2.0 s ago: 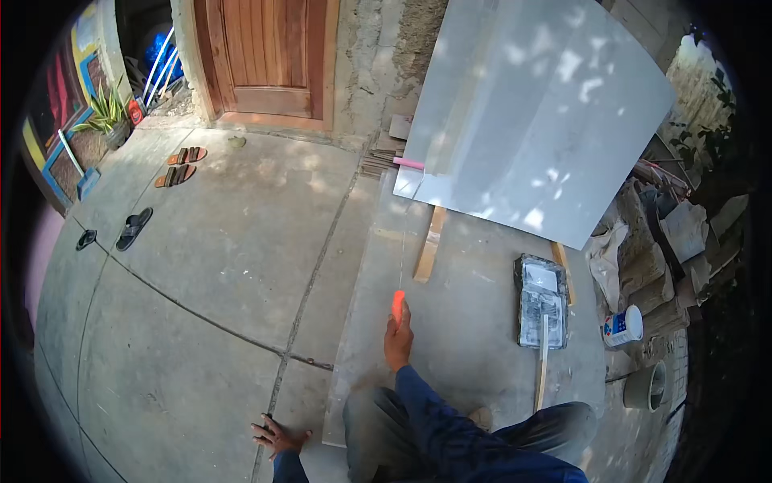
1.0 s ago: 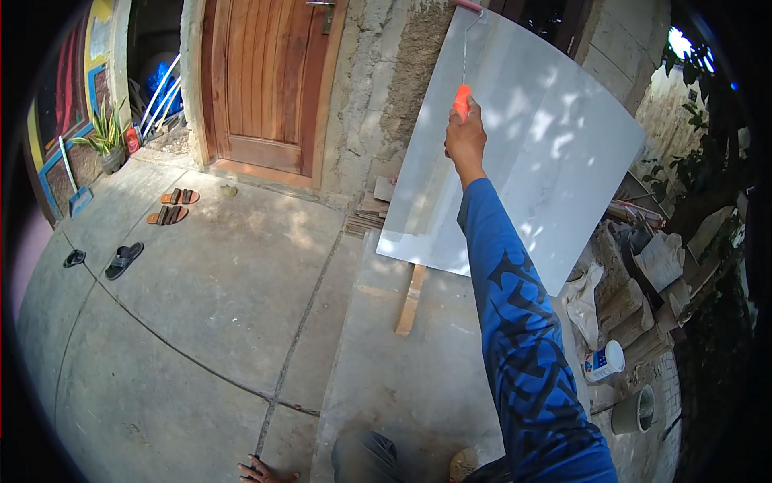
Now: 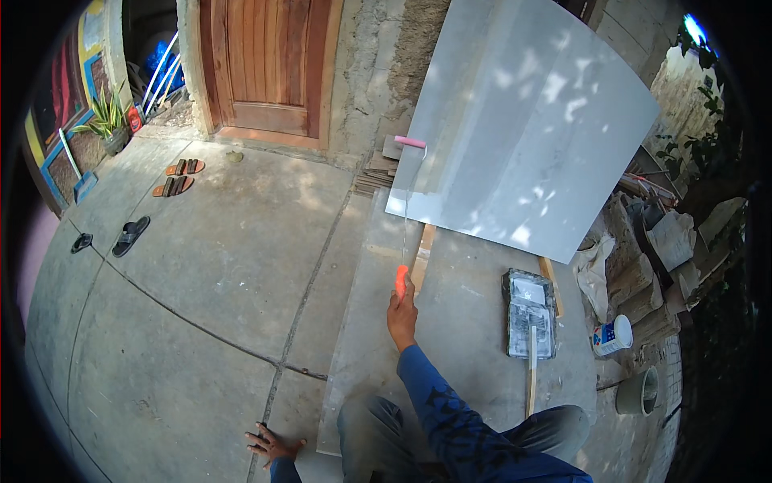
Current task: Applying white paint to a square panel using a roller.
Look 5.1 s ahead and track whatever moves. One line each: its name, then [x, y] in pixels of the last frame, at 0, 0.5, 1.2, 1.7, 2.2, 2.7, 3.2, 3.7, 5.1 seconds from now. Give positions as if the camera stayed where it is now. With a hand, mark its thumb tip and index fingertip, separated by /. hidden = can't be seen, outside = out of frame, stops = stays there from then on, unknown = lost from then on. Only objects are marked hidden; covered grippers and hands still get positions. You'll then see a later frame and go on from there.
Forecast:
pink paint roller with orange handle: [402, 272] [393, 314] [409, 313] [444, 210] [491, 80] [497, 57] [498, 55] [471, 94] [394, 322]
right hand: [394, 292]/[408, 274] [389, 334]/[402, 315] [403, 331]/[415, 314] [437, 231]/[451, 212] [485, 101]/[496, 88] [492, 76]/[500, 67] [493, 73]/[503, 63] [465, 115]/[479, 98] [388, 341]/[400, 324]

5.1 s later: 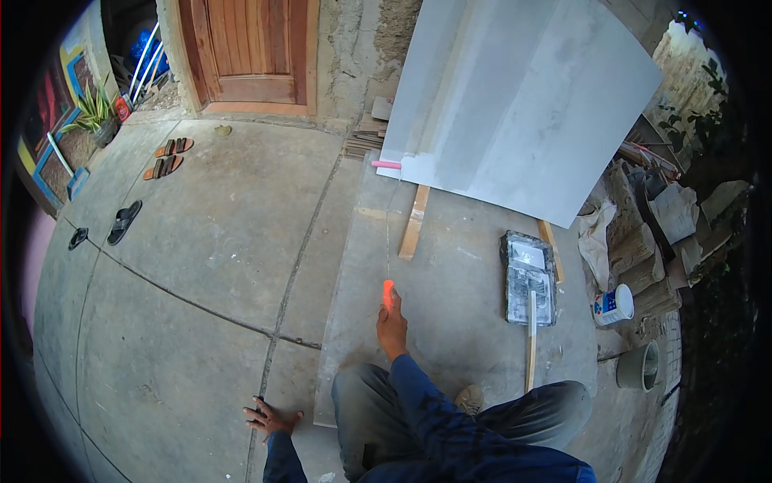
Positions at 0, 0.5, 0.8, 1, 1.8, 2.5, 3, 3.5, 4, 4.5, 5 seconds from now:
pink paint roller with orange handle: [388, 286] [439, 262] [592, 249] [614, 301] [569, 351] [571, 330] [582, 338] [583, 338] [582, 338] [576, 337] [571, 347]
left hand: [305, 414]/[252, 403] [298, 412]/[251, 390] [292, 408]/[244, 390] [287, 406]/[241, 387] [270, 405]/[237, 396] [266, 410]/[235, 401] [261, 408]/[231, 401] [264, 396]/[234, 387] [264, 404]/[236, 395] [264, 395]/[246, 387] [271, 395]/[258, 388]
right hand: [383, 306]/[395, 288] [434, 294]/[448, 267] [592, 283]/[590, 266] [617, 326]/[616, 312] [569, 368]/[571, 356] [573, 344]/[573, 334] [586, 353]/[585, 343] [587, 353]/[586, 342] [586, 350]/[585, 340] [580, 353]/[581, 341] [575, 375]/[576, 354]

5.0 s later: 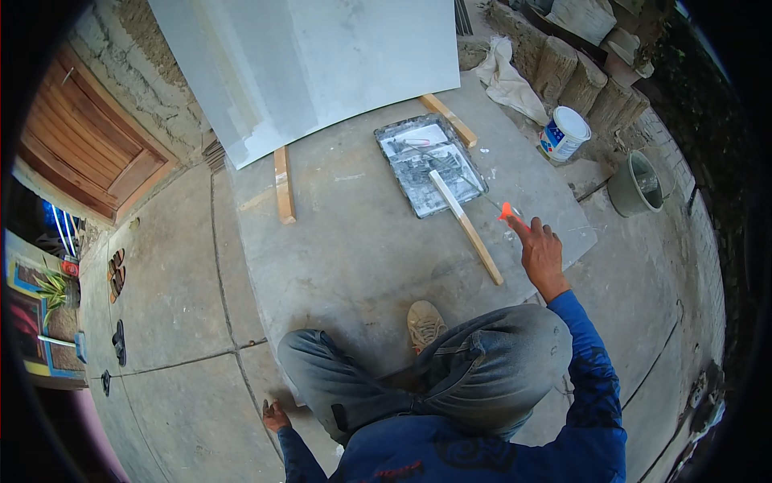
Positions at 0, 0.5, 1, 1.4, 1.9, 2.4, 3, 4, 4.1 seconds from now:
pink paint roller with orange handle: [505, 210] [480, 215] [481, 213] [481, 215] [507, 234] [483, 219] [486, 219] [509, 242] [509, 243]
right hand: [531, 240]/[516, 215] [496, 245]/[487, 225] [493, 241]/[483, 222] [497, 244]/[487, 225] [523, 269]/[514, 244] [499, 249]/[489, 229] [502, 250]/[490, 229] [527, 278]/[517, 252] [528, 280]/[518, 254]

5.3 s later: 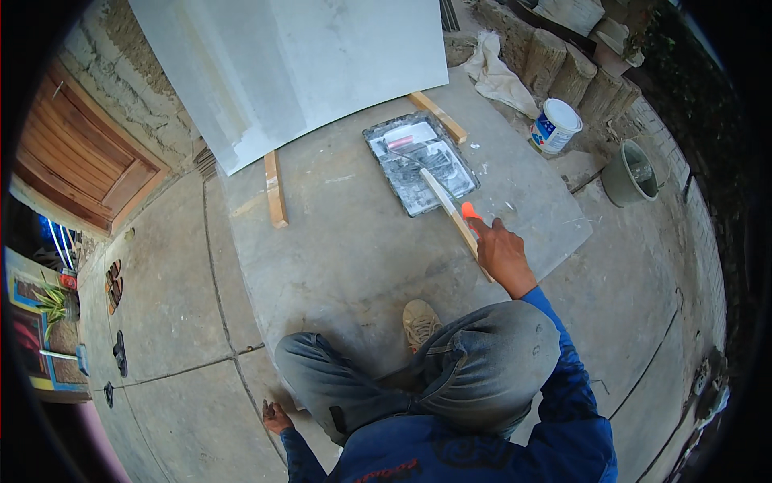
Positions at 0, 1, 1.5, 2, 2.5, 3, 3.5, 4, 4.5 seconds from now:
pink paint roller with orange handle: [467, 209] [525, 251] [496, 244] [305, 29] [206, 14] [199, 8] [223, 74] [210, 52] [223, 59]
left hand: [277, 399]/[265, 395] [275, 390]/[263, 386] [295, 381]/[268, 380] [311, 389]/[276, 397] [320, 395]/[289, 412] stops
right hand: [488, 241]/[479, 221] [539, 276]/[542, 260] [503, 270]/[500, 263] [326, 57]/[322, 60] [208, 34]/[218, 12] [206, 20]/outside [227, 95]/[234, 70] [214, 70]/[219, 47] [224, 80]/[229, 56]

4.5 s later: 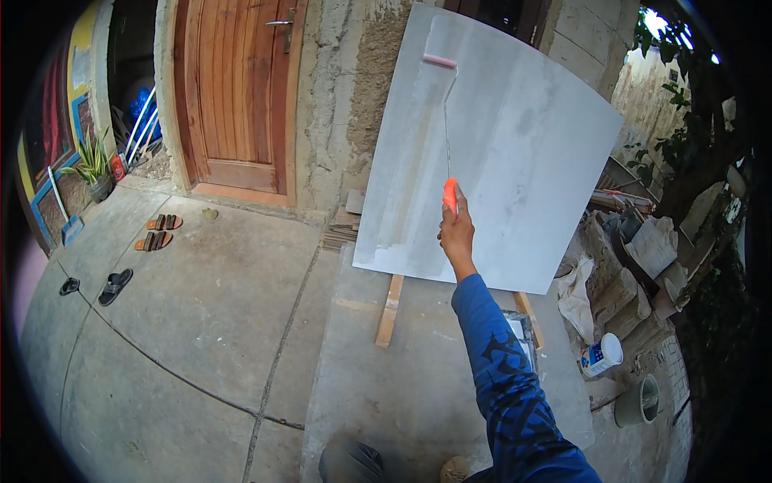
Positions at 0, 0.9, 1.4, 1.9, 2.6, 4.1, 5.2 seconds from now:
pink paint roller with orange handle: [450, 186] [470, 113] [468, 122] [469, 113] [447, 176] [393, 366] [386, 357]
right hand: [442, 206]/[453, 187] [471, 137]/[479, 122] [466, 145]/[473, 130] [468, 136]/[476, 121] [445, 199]/[454, 180] [388, 382]/[398, 366] [385, 373]/[394, 356]

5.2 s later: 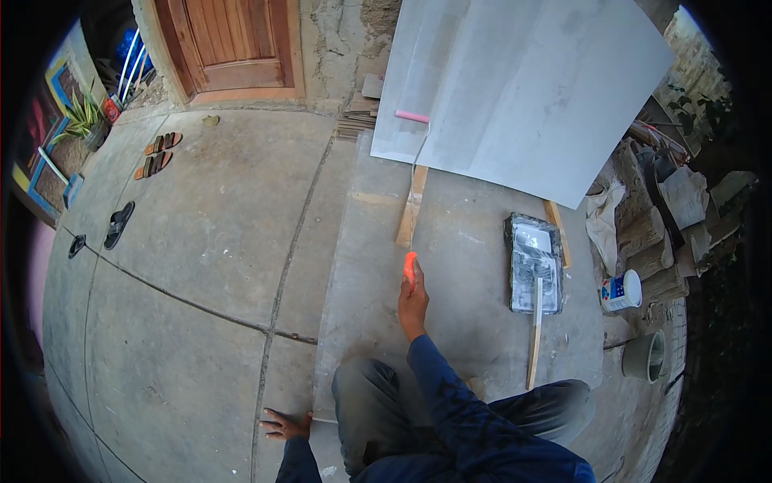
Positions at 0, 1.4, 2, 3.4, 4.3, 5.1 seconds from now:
pink paint roller with orange handle: [410, 258] [461, 99] [415, 251] [416, 162] outside [445, 38]
right hand: [409, 278]/[419, 258] [453, 126]/[467, 106] [411, 270]/[422, 251] [411, 186]/[424, 165] outside [441, 63]/[456, 43]

